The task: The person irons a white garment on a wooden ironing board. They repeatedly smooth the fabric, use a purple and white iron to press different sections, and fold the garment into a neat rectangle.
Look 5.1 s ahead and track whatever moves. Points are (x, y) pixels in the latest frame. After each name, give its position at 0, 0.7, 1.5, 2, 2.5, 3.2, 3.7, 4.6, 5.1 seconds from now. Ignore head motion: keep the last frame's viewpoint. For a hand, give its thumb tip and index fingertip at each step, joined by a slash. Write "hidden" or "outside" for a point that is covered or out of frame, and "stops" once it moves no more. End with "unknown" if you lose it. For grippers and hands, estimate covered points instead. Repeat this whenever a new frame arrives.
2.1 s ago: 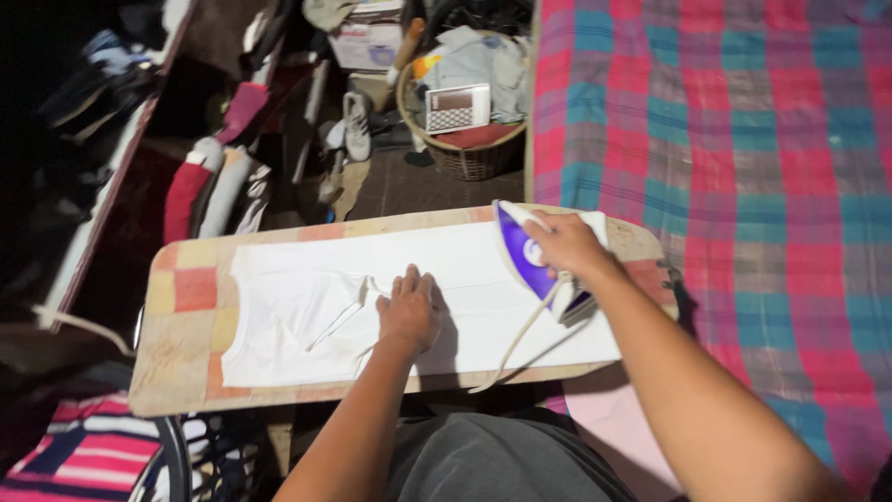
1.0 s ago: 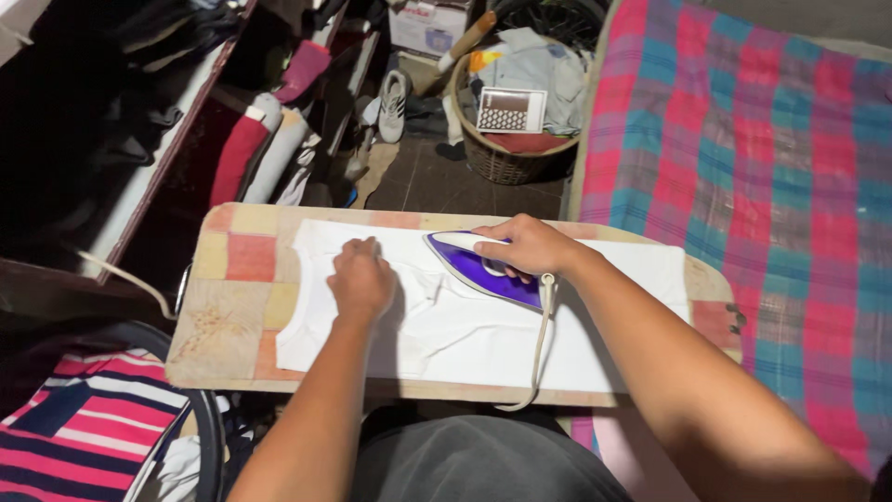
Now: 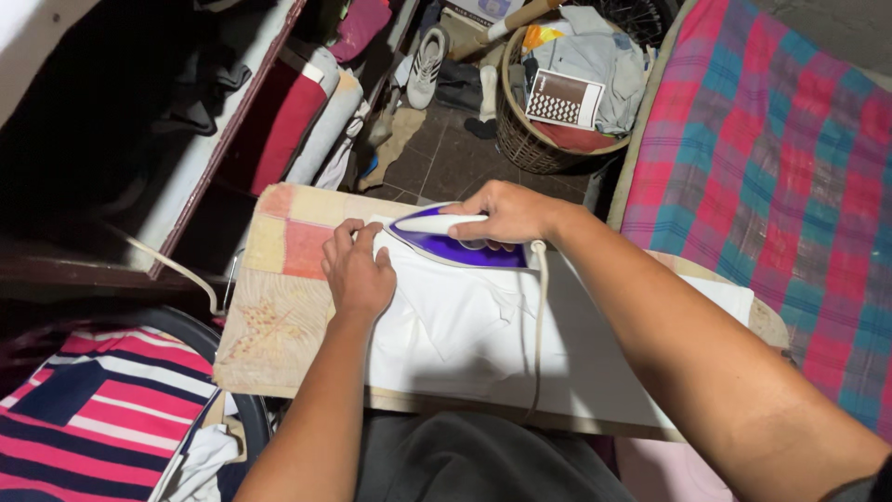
purple and white iron: (460, 238) (461, 246) (518, 257) (597, 275) (676, 304) (772, 346) (661, 303) (646, 299) (748, 319)
left hand: (385, 254)/(380, 228) (386, 253)/(385, 221) (390, 255)/(384, 217) (517, 283)/(519, 255) (563, 312)/(552, 291) (590, 337)/(588, 308) (584, 340)/(582, 303) (578, 337)/(577, 308) (580, 335)/(579, 313)
right hand: (455, 235)/(442, 219) (457, 235)/(444, 220) (514, 237)/(505, 221) (603, 248)/(595, 233) (683, 271)/(668, 254) (794, 315)/(783, 305) (665, 269)/(660, 253) (647, 267)/(641, 251) (763, 285)/(750, 278)

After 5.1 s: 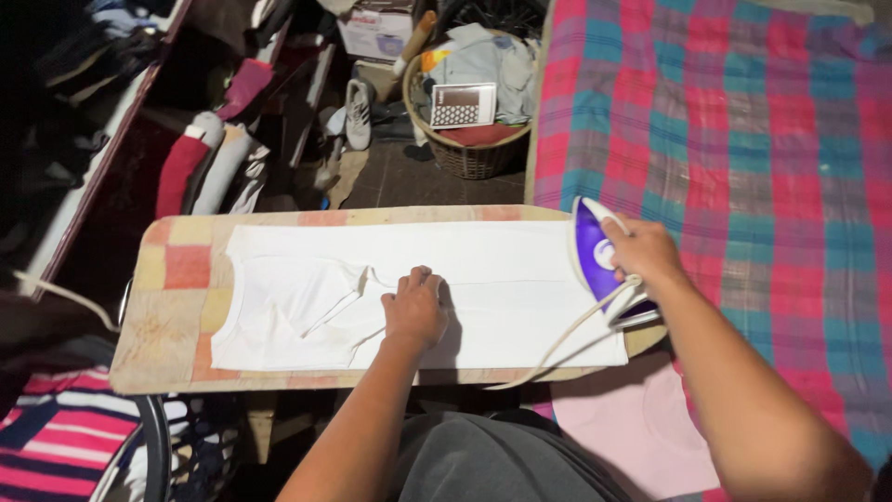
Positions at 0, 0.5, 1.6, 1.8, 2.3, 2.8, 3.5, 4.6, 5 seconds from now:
purple and white iron: (608, 259) (479, 250) (460, 256) (453, 255) (608, 267) (471, 260) (626, 261) (608, 263) (472, 238)
left hand: (438, 304)/(441, 285) (438, 308)/(440, 273) (419, 307)/(418, 278) (411, 302)/(413, 273) (406, 307)/(406, 286) (416, 302)/(410, 276) (416, 302)/(409, 281) (417, 301)/(412, 284) (420, 307)/(411, 271)
right hand: (605, 221)/(606, 219) (464, 218)/(471, 210) (451, 225)/(457, 214) (444, 221)/(454, 212) (610, 228)/(607, 231) (459, 229)/(470, 213) (623, 221)/(620, 217) (603, 226)/(606, 220) (457, 211)/(468, 194)

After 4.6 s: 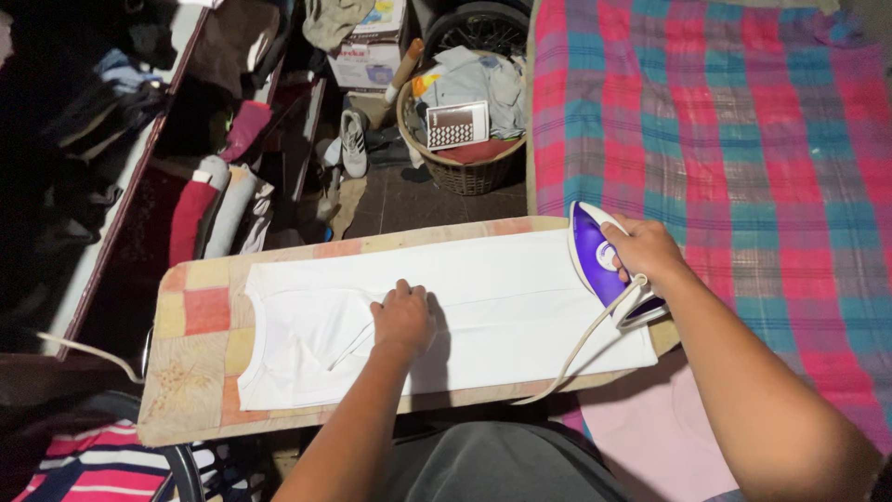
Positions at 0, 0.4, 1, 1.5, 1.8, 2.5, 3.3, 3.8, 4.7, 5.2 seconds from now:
purple and white iron: (610, 262) (475, 251) (599, 258) (522, 263) (355, 303) (139, 312) (174, 321) stops
white garment: (446, 318) (446, 318) (446, 318) (446, 318) (446, 318) (446, 318) (446, 318) (446, 318) (453, 299) (447, 297)
left hand: (428, 319)/(421, 303) (432, 325)/(419, 291) (431, 322)/(422, 299) (401, 311)/(401, 290) (313, 318)/(316, 303) (187, 327)/(187, 315) (217, 347)/(182, 335) (313, 376)/(310, 354) (339, 355)/(342, 346) (316, 306)/(318, 300)
right hand: (601, 227)/(602, 220) (459, 227)/(466, 209) (593, 223)/(598, 217) (517, 235)/(518, 217) (346, 276)/(354, 267) (178, 354)/(188, 313) (427, 316)/(430, 299) (406, 309)/(401, 297) (417, 310)/(405, 305) (391, 270)/(388, 265)

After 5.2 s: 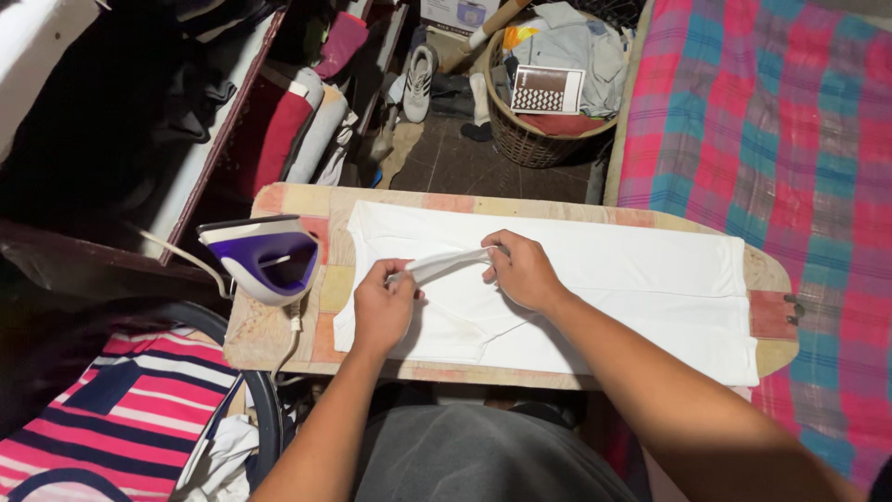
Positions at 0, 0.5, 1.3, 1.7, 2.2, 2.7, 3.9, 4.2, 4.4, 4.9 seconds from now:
left hand: (410, 273)/(409, 266) (413, 229)/(407, 218) (430, 211)/(427, 202) (428, 202)/(425, 197) (426, 201)/(427, 199) (424, 203)/(425, 202) (406, 257)/(423, 222) (409, 266)/(416, 228) (405, 267)/(417, 226) (315, 280)/(278, 257)
right hand: (492, 252)/(485, 245) (489, 245)/(494, 226) (497, 220)/(496, 212) (496, 218)/(497, 212) (497, 216)/(497, 209) (497, 221)/(501, 211) (516, 268)/(504, 240) (520, 269)/(510, 241) (528, 277)/(519, 247) (520, 297)/(514, 262)

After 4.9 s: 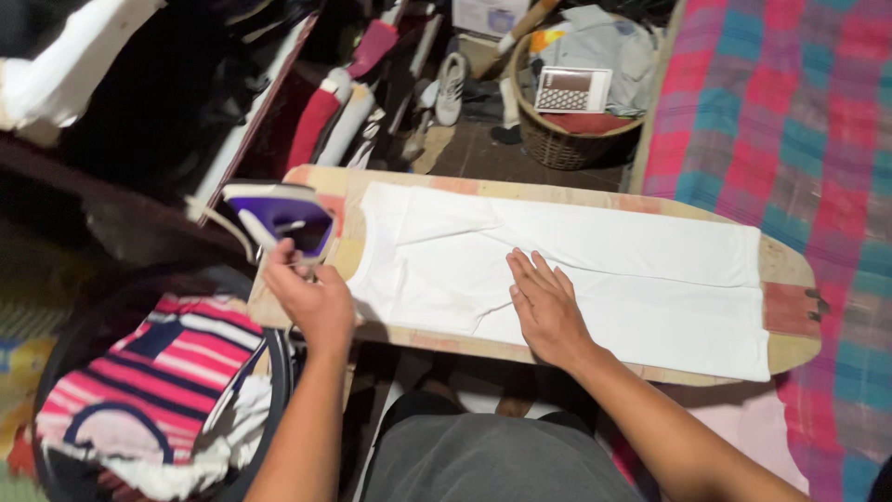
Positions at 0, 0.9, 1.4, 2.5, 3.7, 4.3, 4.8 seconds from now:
purple and white iron: (283, 218) (235, 209) (340, 211) (470, 253) stops
left hand: (320, 265)/(288, 242) (231, 194)/(235, 211) (342, 182)/(356, 218) (409, 250)/(408, 219) (415, 253)/(405, 236) (408, 251)/(419, 229) unknown
right hand: (515, 291)/(512, 258) (442, 284)/(445, 248) (339, 287)/(355, 227) (458, 231)/(464, 221) (459, 236)/(461, 226) (460, 243)/(461, 232) (458, 246)/(462, 243)

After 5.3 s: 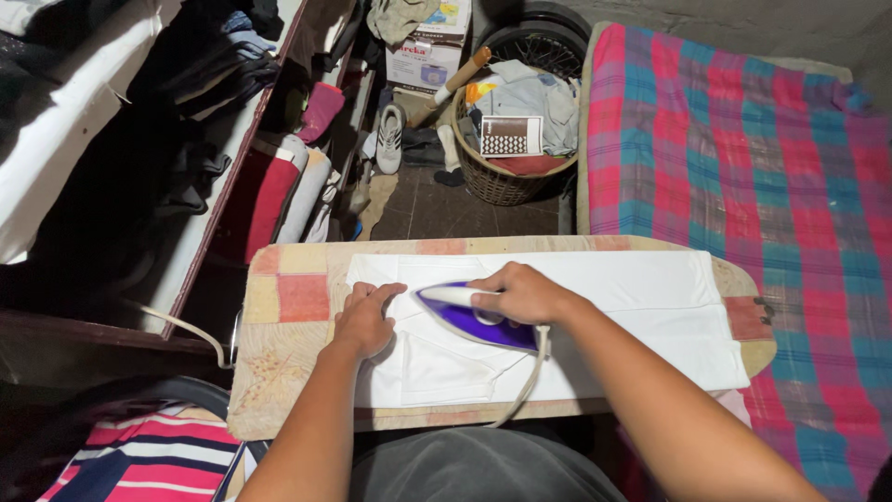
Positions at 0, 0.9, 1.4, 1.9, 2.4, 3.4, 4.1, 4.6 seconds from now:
purple and white iron: (478, 315) (472, 292) (468, 292) (468, 293) (466, 295) (463, 296) (462, 296) (487, 298)
left hand: (389, 325)/(402, 291) (403, 302)/(407, 271) (406, 301)/(405, 270) (403, 304)/(402, 271) stops
right hand: (474, 301)/(467, 291) (467, 271)/(471, 279) (463, 270)/(467, 277) (460, 272)/(464, 277) (458, 273)/(464, 276) (454, 274)/(460, 270) (453, 275)/(461, 269) (483, 272)/(483, 269)

